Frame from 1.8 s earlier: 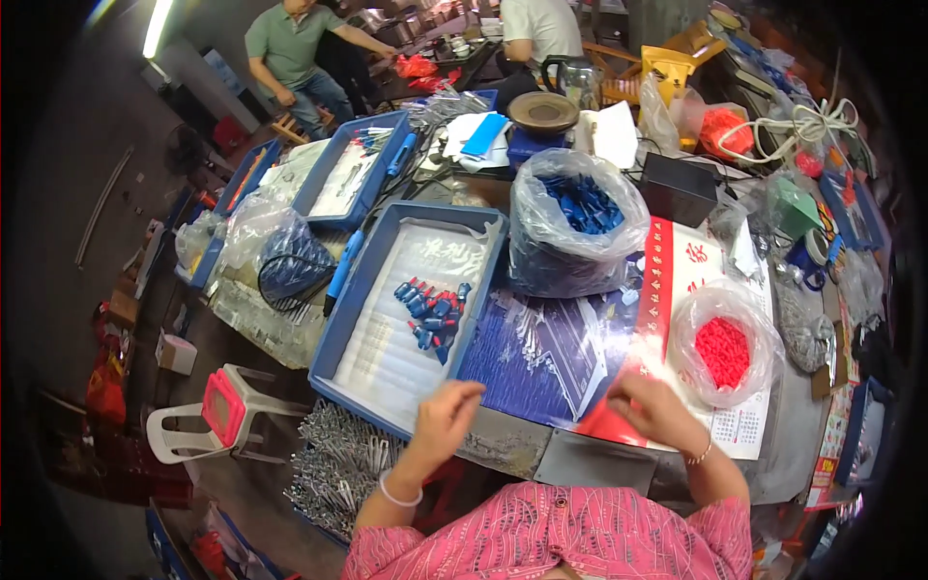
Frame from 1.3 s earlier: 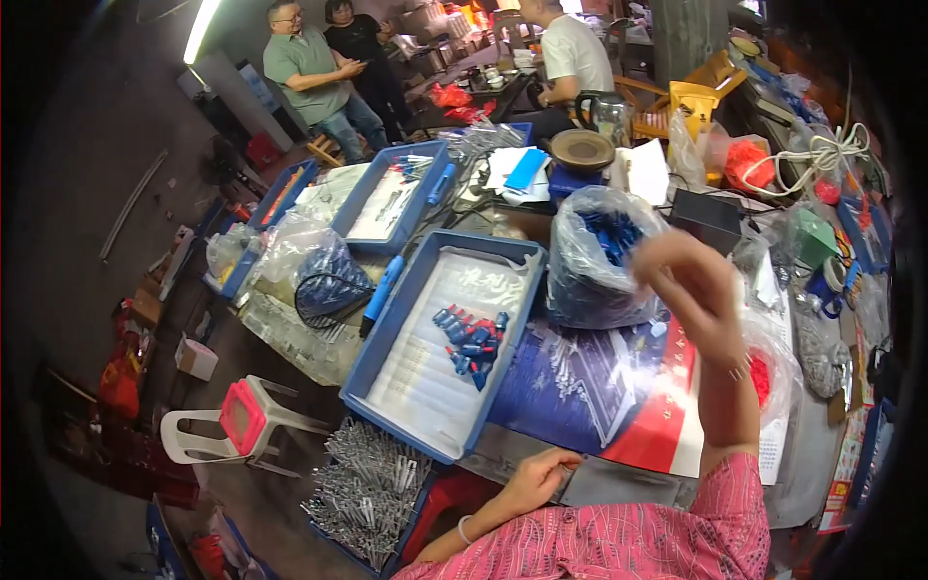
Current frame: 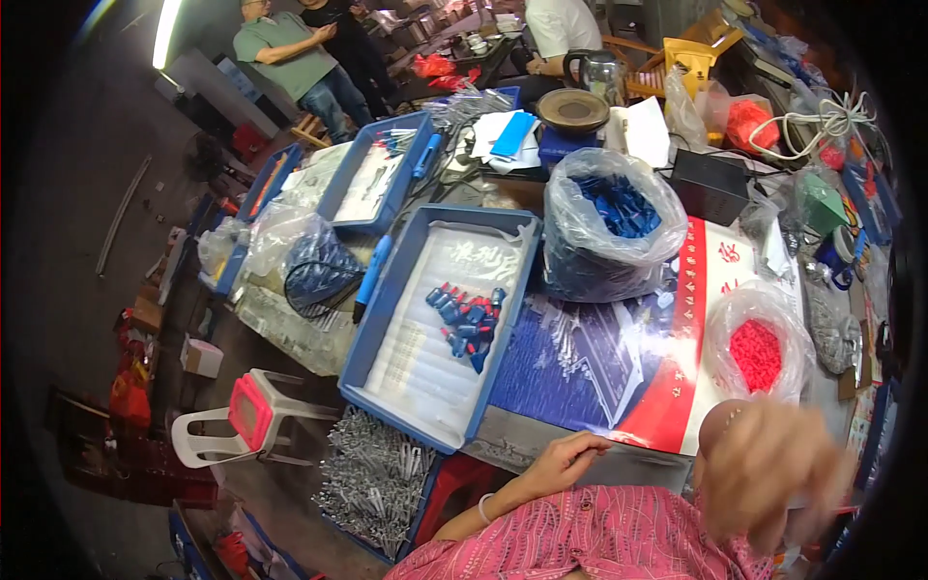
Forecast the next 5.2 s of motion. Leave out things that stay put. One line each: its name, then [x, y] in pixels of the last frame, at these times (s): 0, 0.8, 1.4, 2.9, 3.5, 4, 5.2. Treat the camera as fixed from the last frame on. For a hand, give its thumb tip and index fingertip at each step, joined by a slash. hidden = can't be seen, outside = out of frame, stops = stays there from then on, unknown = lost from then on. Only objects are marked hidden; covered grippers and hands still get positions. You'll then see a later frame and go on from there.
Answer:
small blue plastic housing: hidden hidden hidden [629, 422] [634, 436] [621, 433] [633, 443]
left hand: [601, 455]/[615, 445] [596, 438]/[607, 429] [600, 442]/[611, 432] [631, 433]/[635, 408] [638, 444]/[640, 428] [640, 442]/[642, 431] [652, 451]/[655, 444]
right hand: [790, 517]/[784, 514] [620, 196]/[614, 184] [634, 172]/[640, 165] [727, 378]/[728, 368] [764, 360]/[764, 355] [726, 397]/[727, 384] unknown

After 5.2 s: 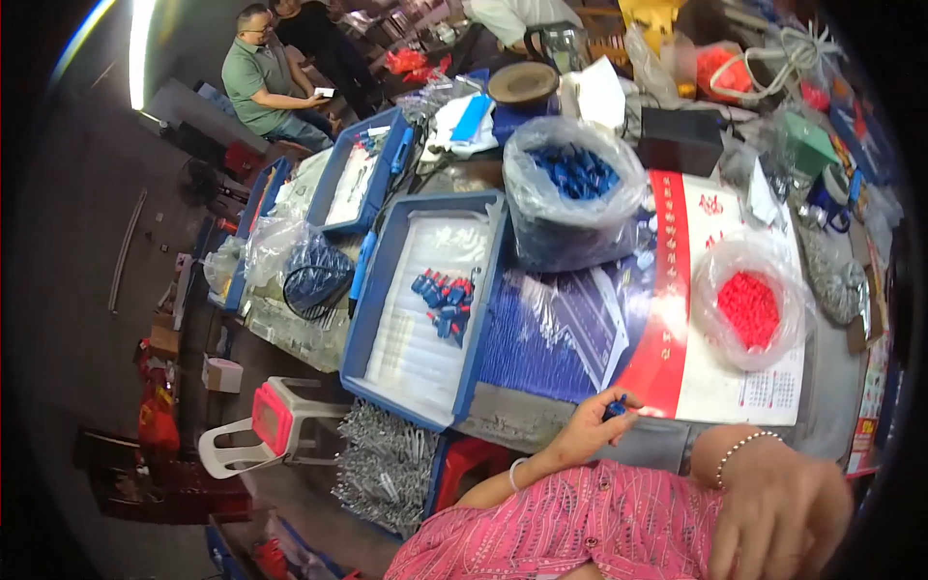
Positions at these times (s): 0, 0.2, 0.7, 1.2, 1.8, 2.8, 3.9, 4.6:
small blue plastic housing: [615, 409] [595, 399] [598, 385] [605, 397] [597, 395] [616, 398] [621, 405] [615, 402]
small red plastic insert: hidden hidden hidden [630, 398] [626, 397] [629, 379] hidden [629, 385]
left hand: [635, 416]/[638, 408] [616, 404]/[618, 395] [619, 390]/[622, 387] [622, 398]/[625, 398] [614, 397]/[615, 397] [610, 394]/[618, 394] [617, 412]/[627, 405] [611, 402]/[618, 400]

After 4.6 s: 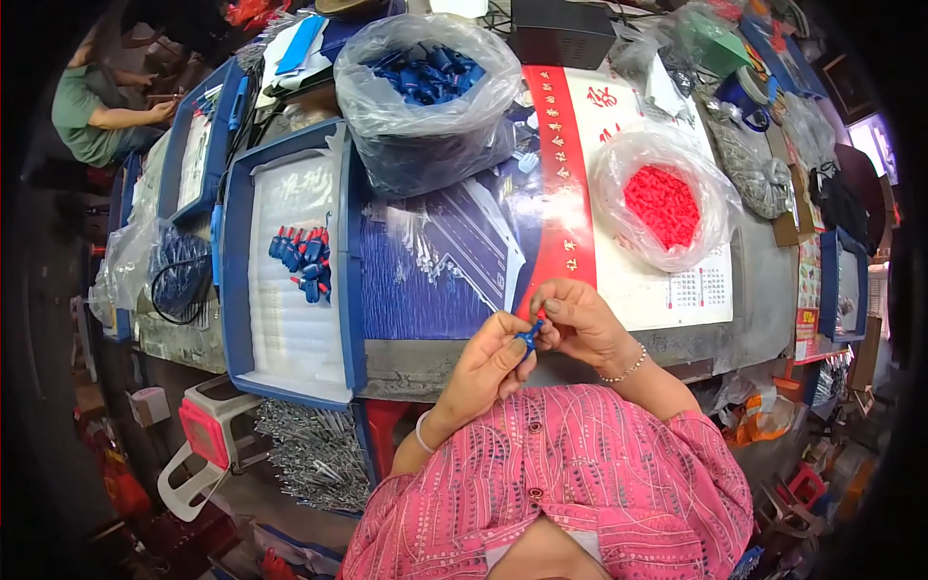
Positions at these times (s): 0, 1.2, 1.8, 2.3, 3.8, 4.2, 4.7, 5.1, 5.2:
small blue plastic housing: [528, 338] [551, 364] [545, 378] [542, 370] [543, 353] [536, 347] [535, 349] [537, 340] [537, 337]
left hand: [523, 340]/[531, 334] [550, 372]/[555, 366] [549, 389]/[547, 373] [545, 381]/[541, 365] [546, 362]/[541, 358] [543, 353]/[531, 340] [545, 357]/[539, 347] [546, 347]/[536, 331] [545, 346]/[536, 331]
right hand: [552, 299]/[540, 307] [577, 370]/[575, 354] [572, 390]/[590, 367] [560, 386]/[563, 374] [558, 369]/[567, 355] [548, 344]/[566, 362] [553, 360]/[564, 350] [551, 338]/[563, 350] [551, 344]/[564, 342]

